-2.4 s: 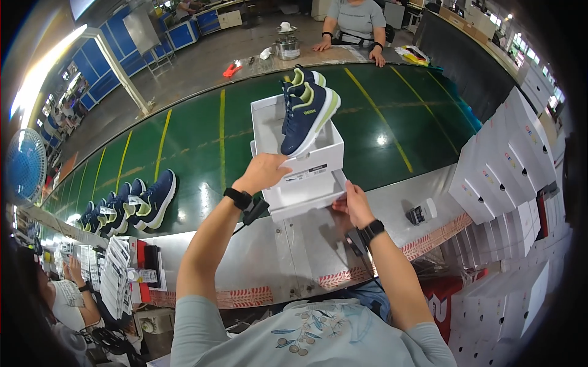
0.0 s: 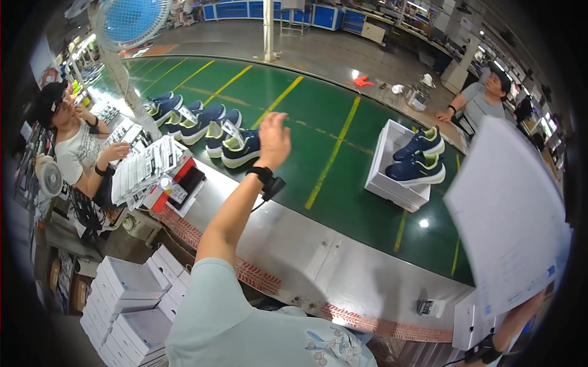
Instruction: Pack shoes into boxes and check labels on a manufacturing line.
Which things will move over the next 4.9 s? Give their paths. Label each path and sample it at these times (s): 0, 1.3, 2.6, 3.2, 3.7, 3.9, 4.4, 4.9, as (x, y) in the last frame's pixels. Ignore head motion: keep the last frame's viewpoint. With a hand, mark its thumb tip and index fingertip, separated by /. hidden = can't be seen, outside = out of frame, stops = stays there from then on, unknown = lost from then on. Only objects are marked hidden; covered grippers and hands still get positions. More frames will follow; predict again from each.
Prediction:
white shoe box base: (505, 220) (357, 217) (376, 222) (382, 219) (383, 224) (389, 232) (394, 270) (374, 179)
white shoe box lid: (542, 188) (361, 178) (373, 185) (378, 185) (378, 186) (388, 194) (444, 228) (390, 280)
barcode label sticker: (233, 133) (386, 210) (394, 234) (388, 225) (406, 237) (408, 247) (396, 306) (369, 212)
left hand: (285, 131)/(282, 115) (335, 186)/(334, 178) (337, 213)/(341, 208) (380, 268)/(411, 240) (324, 240)/(335, 197) (314, 216)/(308, 170) (366, 281)/(383, 239) (323, 184)/(326, 172)
right hand: (526, 285)/(534, 275) (395, 231)/(398, 213) (392, 243)/(404, 240) (420, 216)/(419, 199) (412, 217)/(424, 194) (404, 233)/(428, 203) (448, 270)/(475, 252) (379, 325)/(380, 322)

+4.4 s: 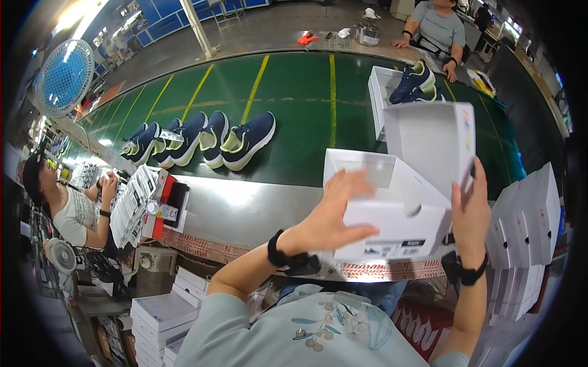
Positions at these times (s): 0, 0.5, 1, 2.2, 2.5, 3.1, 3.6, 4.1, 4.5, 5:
white shoe box base: (381, 206) (335, 121) (357, 119) (357, 119) (357, 119) (357, 119) (357, 119) (369, 114) (387, 139) (377, 127)
white shoe box lid: (434, 147) (400, 220) (389, 218) (389, 218) (389, 218) (389, 218) (383, 216) (379, 213) (359, 184) (371, 164)
barcode label sticker: (395, 247) (340, 155) (358, 151) (358, 151) (358, 151) (358, 151) (358, 151) (375, 138) (389, 161) hidden
pair of navy sneakers: (237, 140) (237, 140) (256, 140) (245, 136) (245, 116) (345, 77) (358, 101) (374, 97) (391, 109) (387, 124)
small black and white stamp: (461, 231) (461, 231) (461, 231) (361, 258) (393, 232) (451, 240) stops
left hand: (365, 228)/(365, 178) (296, 147)/(295, 135) (261, 137)/(256, 122) (243, 163)/(237, 145) (244, 101)/(239, 109) (351, 56)/(346, 65) (351, 95)/(348, 101) (334, 132)/(331, 126) (340, 153)/(337, 146) (337, 170)/(335, 158)
right hand: (454, 190)/(477, 162) (405, 270)/(406, 267) (428, 269)/(430, 267) (365, 262)/(367, 259) (397, 241)/(406, 231) (459, 250)/(471, 246) (410, 267)/(411, 259) (417, 244)/(414, 238) (397, 174)/(388, 177) (417, 180)/(411, 177)

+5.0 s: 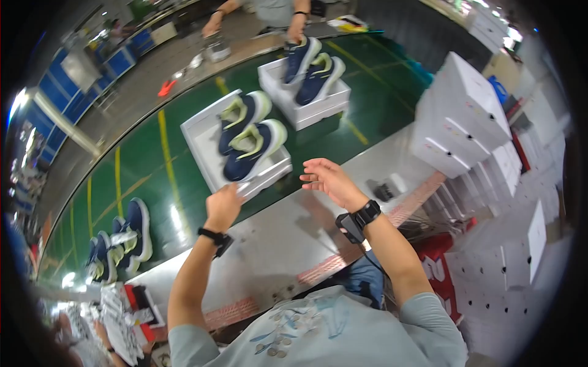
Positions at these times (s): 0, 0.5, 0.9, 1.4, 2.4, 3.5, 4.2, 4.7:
white shoe box base: (234, 151) (235, 116) (266, 90) stops
white shoe box lid: (257, 181) (249, 142) (225, 155) stops
pair of navy sneakers: (250, 136) (247, 105) (279, 84) stops
white shoe box base: (461, 108) (464, 100) (454, 96) (422, 61) (239, 208) (223, 207) (228, 201) (231, 193)
white shoe box lid: (478, 95) (479, 89) (471, 81) (424, 13) (215, 183) (199, 174) (207, 170) (209, 165)
barcode label sticker: (123, 239) (123, 239) (123, 239) (128, 237) (127, 232) (192, 213) (217, 216) (220, 207)
left hand: (242, 198)/(234, 189) (232, 161)/(225, 149) (216, 185)/(203, 164) (121, 236)/(113, 241) (125, 227)/(122, 230) (189, 207)/(181, 198) (199, 223)/(194, 222) (203, 217)/(197, 214)
right hand: (313, 164)/(307, 164) (486, 126)/(496, 117) (480, 123)/(489, 111) (489, 106)/(492, 89) (258, 190)/(236, 162) (249, 196)/(258, 187) (264, 200)/(274, 187) (268, 188)/(277, 175)

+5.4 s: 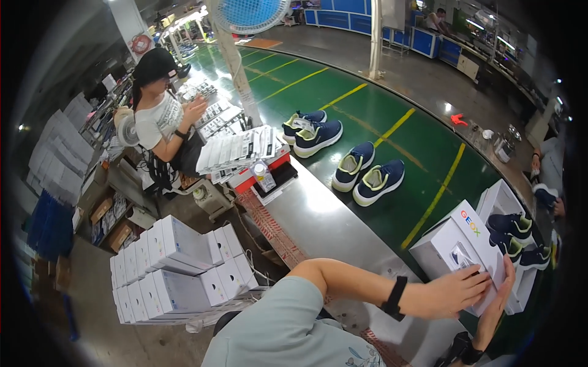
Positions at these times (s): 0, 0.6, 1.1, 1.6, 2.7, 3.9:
white shoe box base: (450, 257) (446, 256) (423, 273) (426, 302) (452, 206) (452, 206)
white shoe box lid: (480, 239) (473, 231) (448, 253) (509, 273) (423, 321) (428, 316)
barcode label sticker: (462, 260) (456, 266) (433, 287) (408, 321) (439, 235) (439, 235)
pair of navy sneakers: (367, 174) (367, 174) (367, 174) (367, 174) (389, 184) (473, 211)
left hand: (461, 312)/(483, 294) (432, 270)/(461, 249) (446, 201)/(453, 193) (407, 293)/(423, 280) (382, 207)/(387, 190) (479, 208)/(477, 208)
right hand: (508, 282)/(507, 262) (491, 270)/(504, 256) (461, 292)/(484, 271) (493, 310)/(511, 311) (381, 362)/(378, 360) (384, 348)/(395, 336)

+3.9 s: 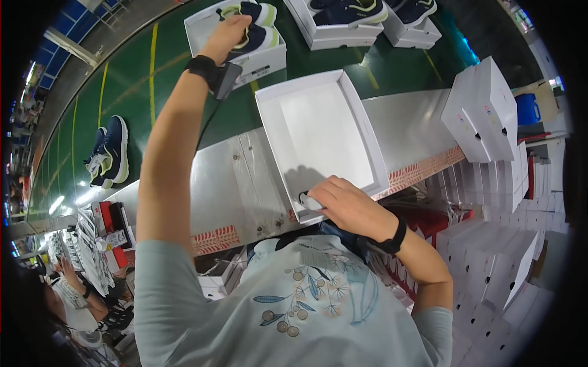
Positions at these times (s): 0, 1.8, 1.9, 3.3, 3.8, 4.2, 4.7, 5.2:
white shoe box base: (237, 48) (277, 58) (274, 57) outside stops
white shoe box lid: (320, 142) (300, 133) (296, 127) (280, 27) stops
barcode label sticker: (253, 74) (290, 94) (288, 97) hidden hidden hidden hidden hidden
pair of navy sneakers: (250, 27) (281, 35) (281, 36) outside stops
white shoe box base: (480, 115) (480, 115) (480, 115) (478, 109) (478, 60) (330, 71) (271, 103) (246, 110)
white shoe box lid: (498, 106) (498, 106) (498, 106) (501, 108) (499, 29) (325, 15) (257, 58) (216, 71)
barcode label sticker: (97, 163) (97, 163) (97, 163) (97, 163) (134, 138) (139, 124) (238, 84) (251, 98)
left hand: (249, 18)/(252, 20) (245, 98)/(232, 89) (246, 103)/(234, 94) (233, 64)/(222, 43) (111, 143)/(102, 145) (113, 140)/(112, 141) (153, 112)/(147, 105) (192, 94)/(185, 85)
right hand: (324, 210)/(314, 194) (346, 151)/(346, 145) (342, 145)/(342, 139) (487, 144)/(499, 139) (527, 129)/(538, 121) (415, 60)/(413, 45) (289, 83)/(264, 41) (269, 145)/(267, 64)

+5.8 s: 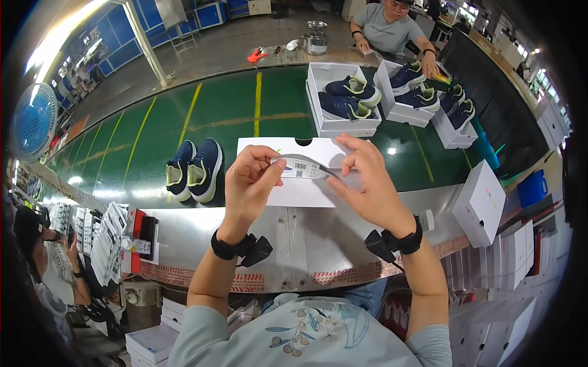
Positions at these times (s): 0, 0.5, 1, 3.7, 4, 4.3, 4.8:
white shoe box base: (294, 183) (306, 187) (308, 186) (322, 160) (317, 140) (304, 122) (306, 125)
white shoe box lid: (294, 149) (302, 152) (306, 150) hidden (407, 99) (366, 205) (374, 216)
barcode label sticker: (303, 169) (316, 188) (318, 191) hidden hidden (304, 161) (307, 161)
pair of navy sneakers: (194, 170) (194, 170) (194, 170) (194, 170) (194, 170) (194, 170) (229, 163)
left hand: (282, 164)/(277, 157) (275, 185)/(274, 179) (283, 190)/(284, 181) (351, 200)/(349, 170) (318, 176)/(309, 161) (284, 154)/(284, 147) (235, 192)/(226, 177)
right hand: (329, 187)/(346, 172) (343, 192)/(358, 184) (346, 194)/(362, 188) unknown

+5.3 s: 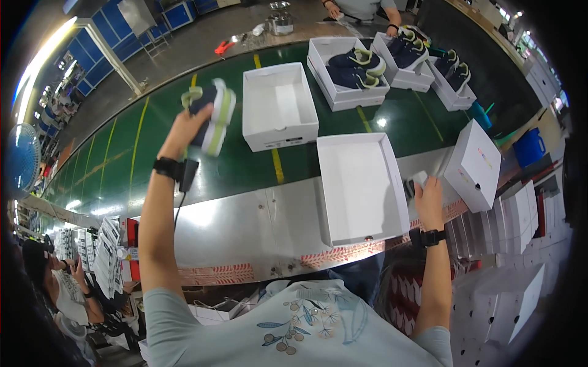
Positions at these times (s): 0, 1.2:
pair of navy sneakers: (208, 117) (295, 100)
small black and white stamp: (416, 183) (350, 213)
left hand: (211, 107)/(209, 113) (264, 138)/(258, 124)
right hand: (417, 185)/(427, 180) (357, 225)/(361, 210)

